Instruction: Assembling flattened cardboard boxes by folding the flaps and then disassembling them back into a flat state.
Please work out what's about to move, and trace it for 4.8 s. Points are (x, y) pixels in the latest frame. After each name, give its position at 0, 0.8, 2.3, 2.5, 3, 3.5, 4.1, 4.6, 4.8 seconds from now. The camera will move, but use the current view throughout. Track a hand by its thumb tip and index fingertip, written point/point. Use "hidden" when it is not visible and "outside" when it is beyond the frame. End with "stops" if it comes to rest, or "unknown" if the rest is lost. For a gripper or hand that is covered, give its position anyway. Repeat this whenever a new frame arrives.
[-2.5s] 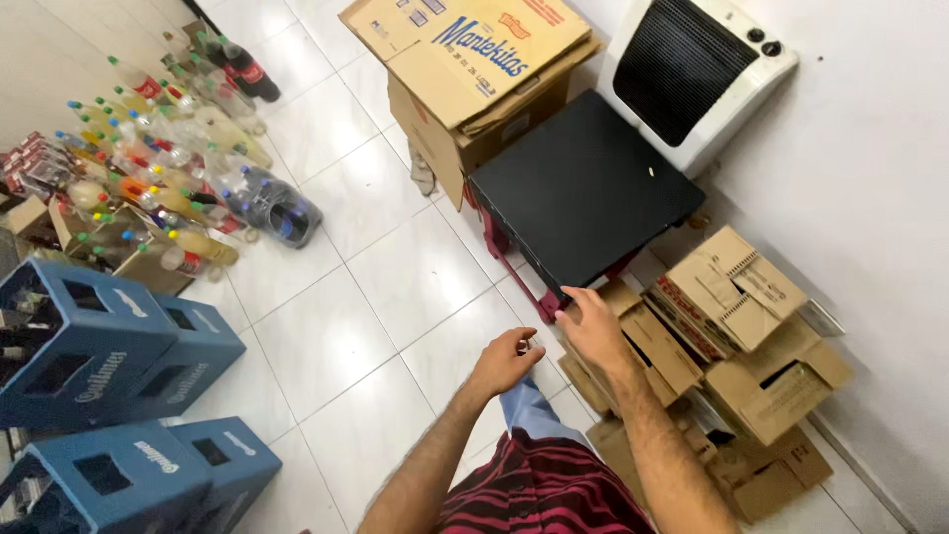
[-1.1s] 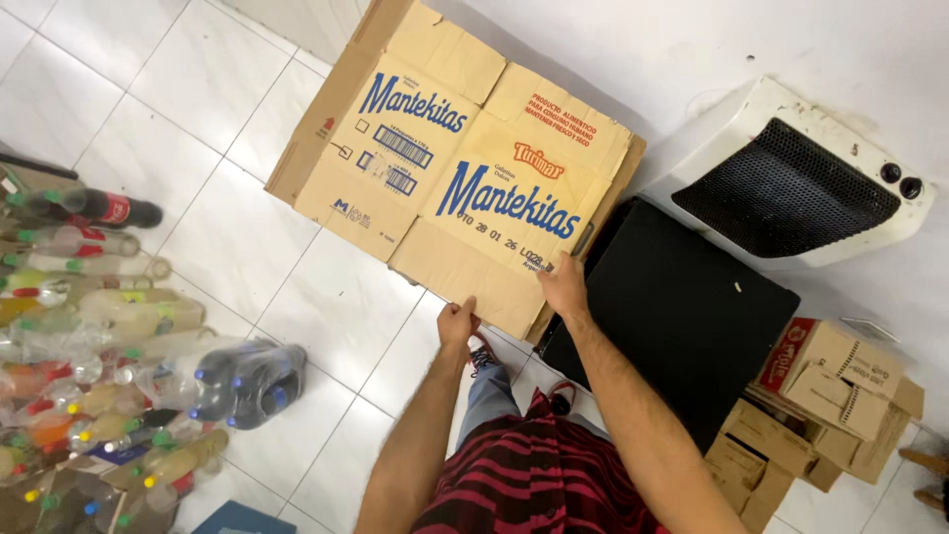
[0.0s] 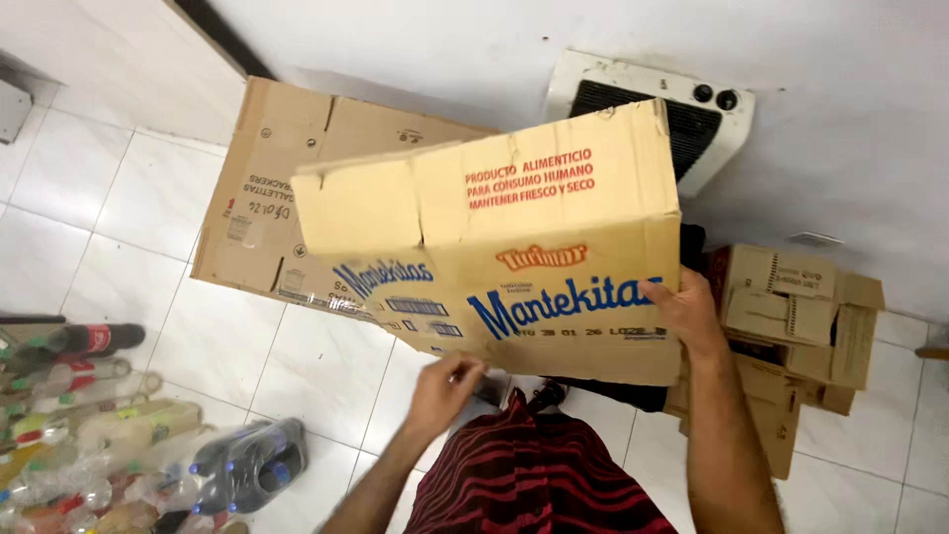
Mantekitas cardboard box: (497, 252) (717, 345) (709, 303) (734, 298) (730, 290) (756, 297) (741, 268) (666, 267) (653, 289)
left hand: (486, 373)/(487, 367) (536, 349)/(545, 325) (547, 220)/(552, 232) (521, 194)/(523, 215) (548, 209)/(549, 170) (630, 430)/(631, 357) (596, 319)/(610, 306) (624, 282)/(623, 204) (613, 269)/(625, 217)
right hand: (634, 278)/(636, 280) (752, 340)/(766, 362) (740, 271)/(800, 230) (840, 294)/(882, 329) (833, 290)/(821, 304) (812, 279)/(798, 273) (813, 265)/(796, 260) (713, 187)/(801, 157) (702, 204)/(718, 185)

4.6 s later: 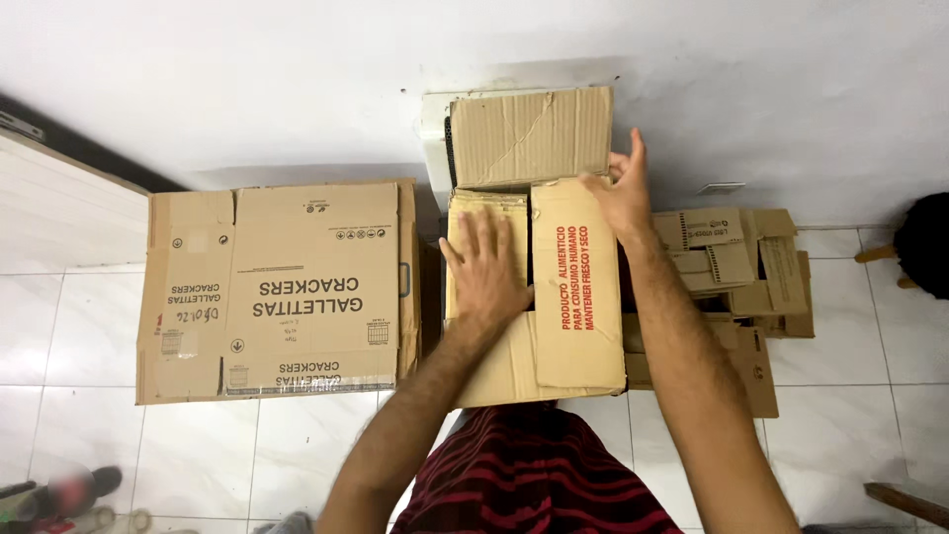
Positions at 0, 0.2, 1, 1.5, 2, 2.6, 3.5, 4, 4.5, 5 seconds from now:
Mantekitas cardboard box: (534, 267) (532, 290) (525, 282) (510, 277) (511, 284) (534, 326) (546, 282) (555, 272) (539, 271) (535, 279)
left hand: (530, 285)/(505, 216) (516, 276)/(511, 227) (420, 244)/(413, 228) (387, 231)/(380, 226) (489, 298)/(446, 249) (500, 351)/(459, 294) (517, 325)/(485, 273) (530, 376)/(517, 372) (543, 294)/(504, 244) (536, 287)/(509, 237)
right hand: (581, 178)/(643, 132) (581, 195)/(585, 175) (592, 183)/(600, 191) (585, 192)/(593, 197) (611, 214)/(591, 187) (581, 273)/(598, 265) (638, 292)/(630, 260) (634, 311)/(647, 278) (584, 289)/(607, 253) (567, 188)/(560, 163)

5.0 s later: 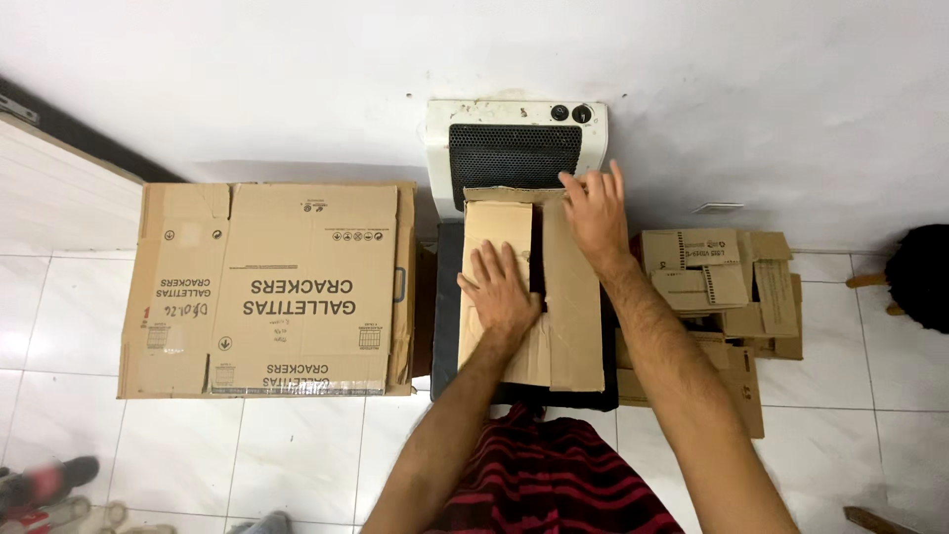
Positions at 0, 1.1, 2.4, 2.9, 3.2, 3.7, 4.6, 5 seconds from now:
Mantekitas cardboard box: (531, 289) (529, 297) (513, 291) (519, 300) (515, 299) (510, 300) (520, 307) (527, 309)
left hand: (532, 297)/(506, 245) (515, 281)/(469, 226) (509, 260)/(511, 250) (485, 275)/(479, 283) (439, 271)/(446, 284) (417, 263)/(428, 276) (483, 333)/(460, 318) (484, 362)/(475, 349)
right hand: (567, 199)/(561, 174) (560, 233)/(557, 234) (568, 237)/(564, 244) (571, 242)/(571, 251) (562, 251)/(566, 258) (564, 267)/(560, 264) (558, 338)/(584, 307) (572, 366)/(586, 342)

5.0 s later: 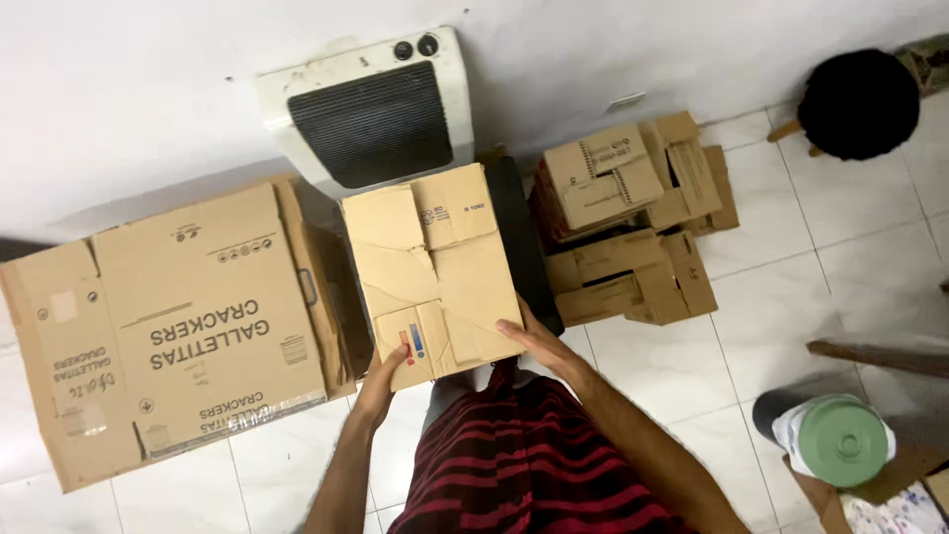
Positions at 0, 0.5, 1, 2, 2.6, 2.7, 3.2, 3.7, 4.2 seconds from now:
Mantekitas cardboard box: (433, 274) (501, 285) (692, 322) (922, 222) (788, 142) (769, 142) (721, 169) (745, 159) (745, 159)
left hand: (409, 340)/(402, 328) (458, 371)/(452, 348) (628, 393)/(614, 369) (929, 272)/(847, 235) (811, 179)/(754, 176) (801, 175)/(743, 173) (720, 225)/(684, 221) (757, 215)/(725, 210) (738, 299)/(701, 290)
right hand: (491, 318)/(507, 286) (570, 371)/(582, 323) (751, 425)/(752, 379) (945, 290)/(942, 284) (822, 183)/(814, 177) (802, 185)/(797, 176) (768, 199)/(767, 184) (772, 204)/(771, 178) (717, 285)/(699, 258)

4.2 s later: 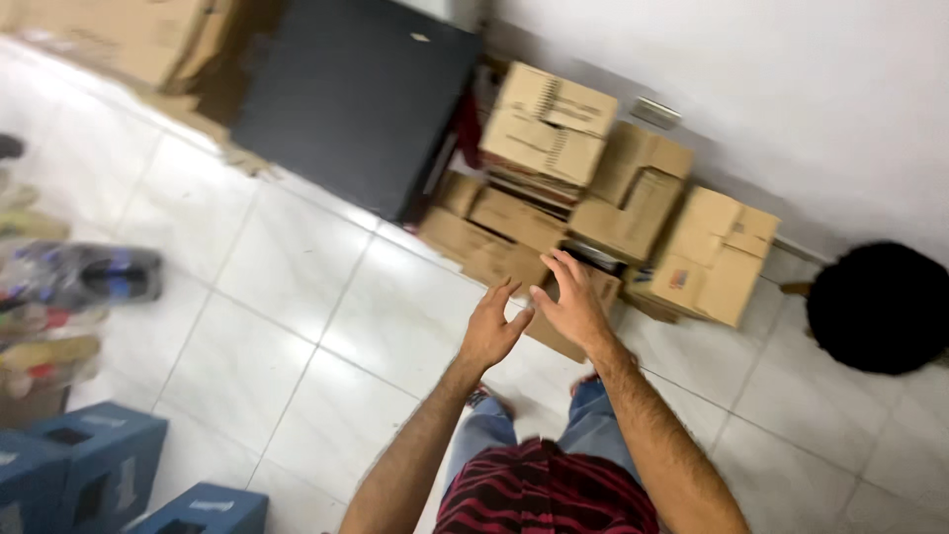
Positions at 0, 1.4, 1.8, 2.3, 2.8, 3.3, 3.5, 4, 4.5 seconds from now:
Galletitas Crackers cardboard box: outside outside outside outside outside outside outside outside (243, 22)
left hand: (532, 310)/(519, 284) (171, 102)/(180, 114) (157, 93)/(167, 111) (86, 53)/(104, 78) outside outside outside outside (222, 36)/(262, 45)
right hand: (533, 289)/(544, 257) (176, 40)/(226, 34) (211, 19)/(263, 33) outside (385, 81)/(404, 71) outside outside outside outside

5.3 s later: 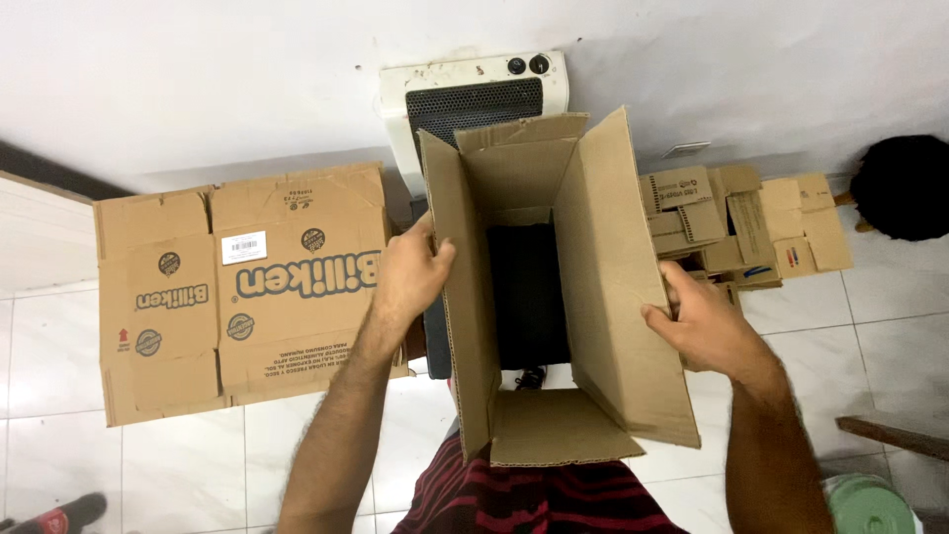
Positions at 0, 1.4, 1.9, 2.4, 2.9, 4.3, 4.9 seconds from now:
Galletitas Crackers cardboard box: (541, 289) (567, 277) (575, 267) (563, 283) (554, 281) (580, 200) (542, 255)
left hand: (446, 242)/(447, 229) (569, 316)/(552, 254) (576, 411)/(562, 398) (563, 303)/(546, 242) (506, 274)/(517, 248) (468, 298)/(462, 250) (506, 299)/(470, 249)
right hand: (646, 310)/(653, 295) (583, 112)/(540, 97) (574, 113)/(544, 97) (544, 136)/(558, 112) (564, 168)/(562, 165) (649, 269)/(609, 240) (607, 251)/(598, 250)

